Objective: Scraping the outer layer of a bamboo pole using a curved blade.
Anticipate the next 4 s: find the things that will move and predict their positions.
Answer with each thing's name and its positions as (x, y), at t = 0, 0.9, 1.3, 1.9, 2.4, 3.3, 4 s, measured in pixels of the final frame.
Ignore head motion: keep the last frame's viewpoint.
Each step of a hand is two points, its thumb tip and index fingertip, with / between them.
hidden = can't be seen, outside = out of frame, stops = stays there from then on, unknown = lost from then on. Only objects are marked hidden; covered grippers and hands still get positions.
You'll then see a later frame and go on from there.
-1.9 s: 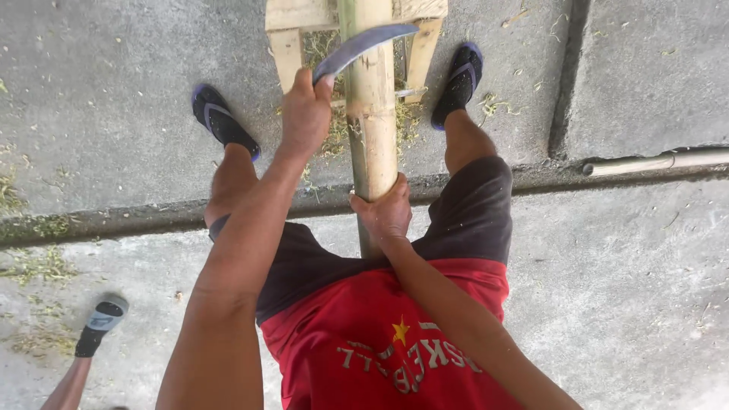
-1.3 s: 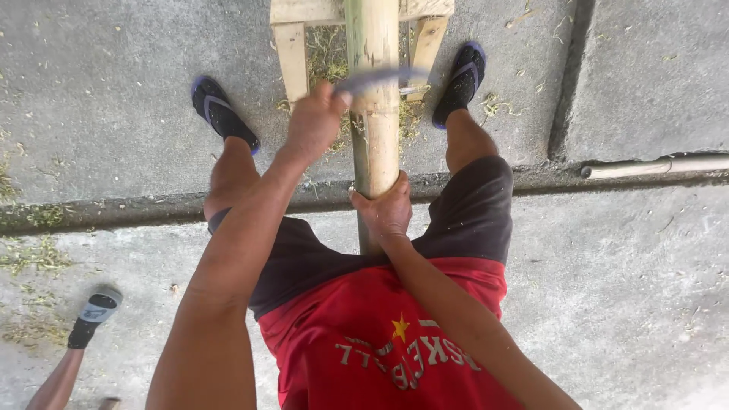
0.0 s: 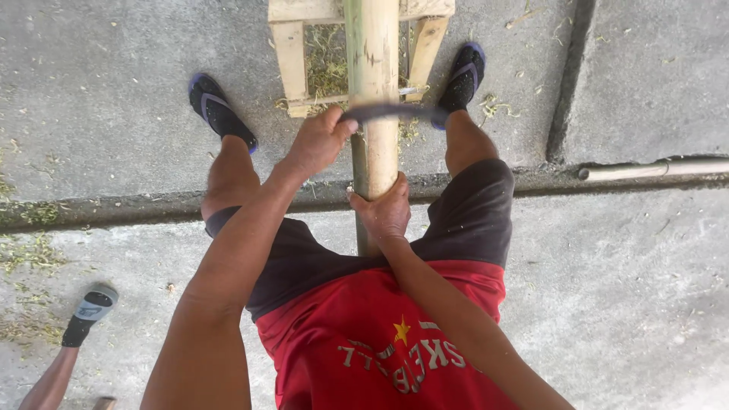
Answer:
curved metal blade: (383, 110) (374, 83) (370, 67) (366, 57) (380, 74) (372, 73) (364, 129)
thick bamboo pole: (375, 125) (376, 121) (379, 120) (378, 118) (381, 116) (380, 113) (378, 106)
left hand: (354, 122)/(353, 128) (350, 97)/(350, 103) (347, 84)/(348, 96) (338, 83)/(339, 96) (349, 95)/(342, 102) (345, 89)/(345, 101) (334, 134)/(329, 141)

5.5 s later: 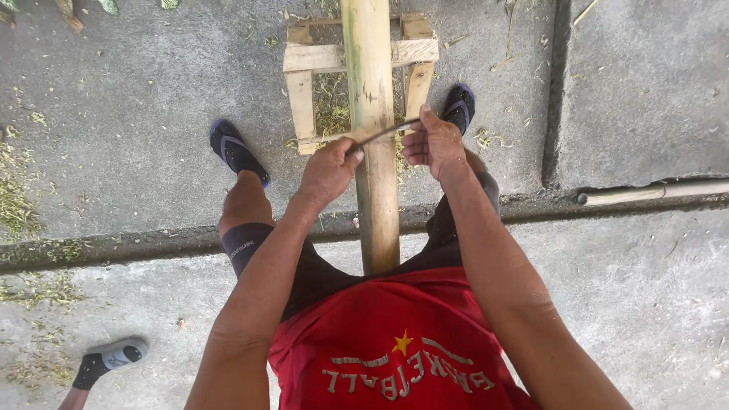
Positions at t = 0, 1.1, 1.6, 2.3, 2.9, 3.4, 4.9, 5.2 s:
curved metal blade: (382, 134) (299, 202) (344, 205) (340, 202) (340, 204) (316, 170) (359, 77) (358, 86)
thick bamboo pole: (375, 148) (370, 143) (368, 117) (363, 118) (364, 130) (367, 148) (360, 166) (360, 166)
left hand: (364, 152)/(360, 154) (316, 236)/(314, 232) (353, 228)/(352, 226) (348, 224)/(351, 216) (348, 224)/(350, 222) (317, 209)/(318, 206) (339, 97)/(330, 107) (338, 103)/(328, 110)
right hand: (425, 108)/(415, 128) (357, 215)/(394, 190) (365, 208)/(372, 178) (351, 200)/(372, 175) (353, 208)/(379, 180) (358, 208)/(388, 181) (398, 75)/(402, 71) (398, 83)/(402, 79)

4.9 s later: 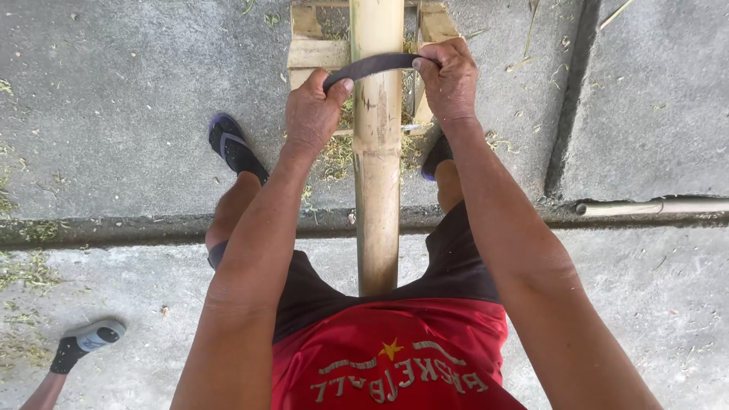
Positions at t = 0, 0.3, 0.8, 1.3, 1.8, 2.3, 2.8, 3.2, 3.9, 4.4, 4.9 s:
curved metal blade: (374, 64) (371, 73) (372, 101) (369, 140) (352, 112) (357, 92) (362, 112) (375, 75) (364, 116) (362, 88) (360, 81)
left hand: (350, 84)/(340, 94) (349, 91)/(337, 98) (347, 118)/(339, 127) (343, 165)/(338, 172) (325, 136)/(318, 144) (329, 117)/(320, 124) (337, 129)/(332, 140) (355, 86)/(349, 99) (344, 128)/(336, 141) (342, 99)/(332, 111) (341, 92)/(331, 104)
right hand: (415, 64)/(420, 60) (414, 73)/(419, 69) (412, 100)/(414, 99) (409, 127)/(410, 127) (399, 100)/(399, 104) (405, 82)/(404, 83) (406, 102)/(409, 99) (409, 66)/(420, 64) (398, 107)/(409, 113) (397, 74)/(408, 84) (397, 77)/(409, 91)

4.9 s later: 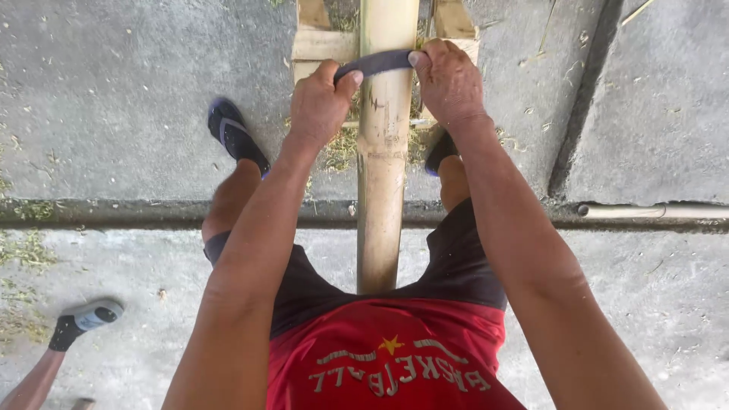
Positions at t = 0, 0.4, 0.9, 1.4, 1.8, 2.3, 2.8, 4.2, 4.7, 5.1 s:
curved metal blade: (377, 61) (375, 61) (376, 82) (378, 97) (377, 103) (380, 118) (388, 51) (386, 98) (396, 81) (394, 119)
left hand: (357, 73)/(346, 85) (356, 74)/(343, 85) (356, 95)/(346, 103) (357, 110)/(349, 117) (358, 113)/(351, 123) (359, 127)/(353, 134) (367, 64)/(356, 73) (363, 114)/(353, 122) (374, 88)/(361, 96) (370, 129)/(360, 136)
right hand: (416, 59)/(427, 74) (414, 55)/(425, 69) (416, 70)/(424, 80) (415, 76)/(422, 82) (415, 98)/(419, 104) (423, 103)/(424, 114) (427, 46)/(433, 54) (423, 97)/(427, 99) (431, 76)/(431, 80) (429, 122)/(432, 122)

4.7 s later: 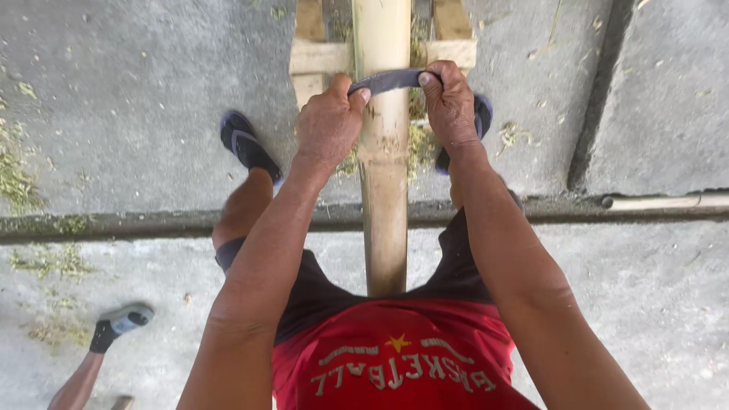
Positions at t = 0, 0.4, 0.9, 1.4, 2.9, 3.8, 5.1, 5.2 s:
curved metal blade: (387, 80) (387, 118) (387, 110) (384, 97) (376, 80) (373, 105) (385, 105) (382, 95)
left hand: (364, 89)/(353, 97) (363, 130)/(354, 137) (362, 125)/(352, 124) (360, 116)/(351, 124) (350, 94)/(343, 108) (349, 116)/(346, 121) (357, 105)/(348, 116) (356, 102)/(348, 113)
right hand: (424, 72)/(424, 76) (424, 118)/(427, 118) (422, 113)/(422, 116) (424, 105)/(424, 110) (422, 77)/(425, 78) (411, 98)/(415, 101) (427, 95)/(429, 98) (423, 91)/(425, 93)

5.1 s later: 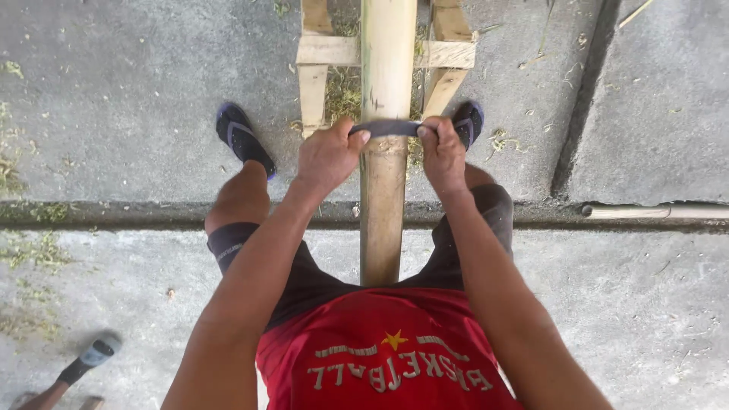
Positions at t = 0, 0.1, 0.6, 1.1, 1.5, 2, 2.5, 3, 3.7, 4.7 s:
curved metal blade: (388, 128) (386, 118) (385, 126) (384, 134) (380, 99) (393, 136) (395, 137) (375, 84) (379, 91) (399, 132)
left hand: (363, 127)/(354, 136) (362, 124)/(353, 133) (362, 132)/(350, 137) (360, 146)/(358, 148) (355, 120)/(351, 125) (355, 127)/(349, 125) (369, 136)/(358, 129) (359, 120)/(346, 118) (356, 129)/(351, 137) (373, 122)/(367, 123)
right hand: (427, 119)/(428, 122) (424, 116)/(425, 118) (424, 125)/(428, 124) (421, 134)/(423, 132) (356, 224)/(399, 208) (358, 223)/(401, 208) (357, 221)/(400, 205) (356, 225)/(399, 208) (357, 226)/(403, 208) (360, 223)/(406, 205)

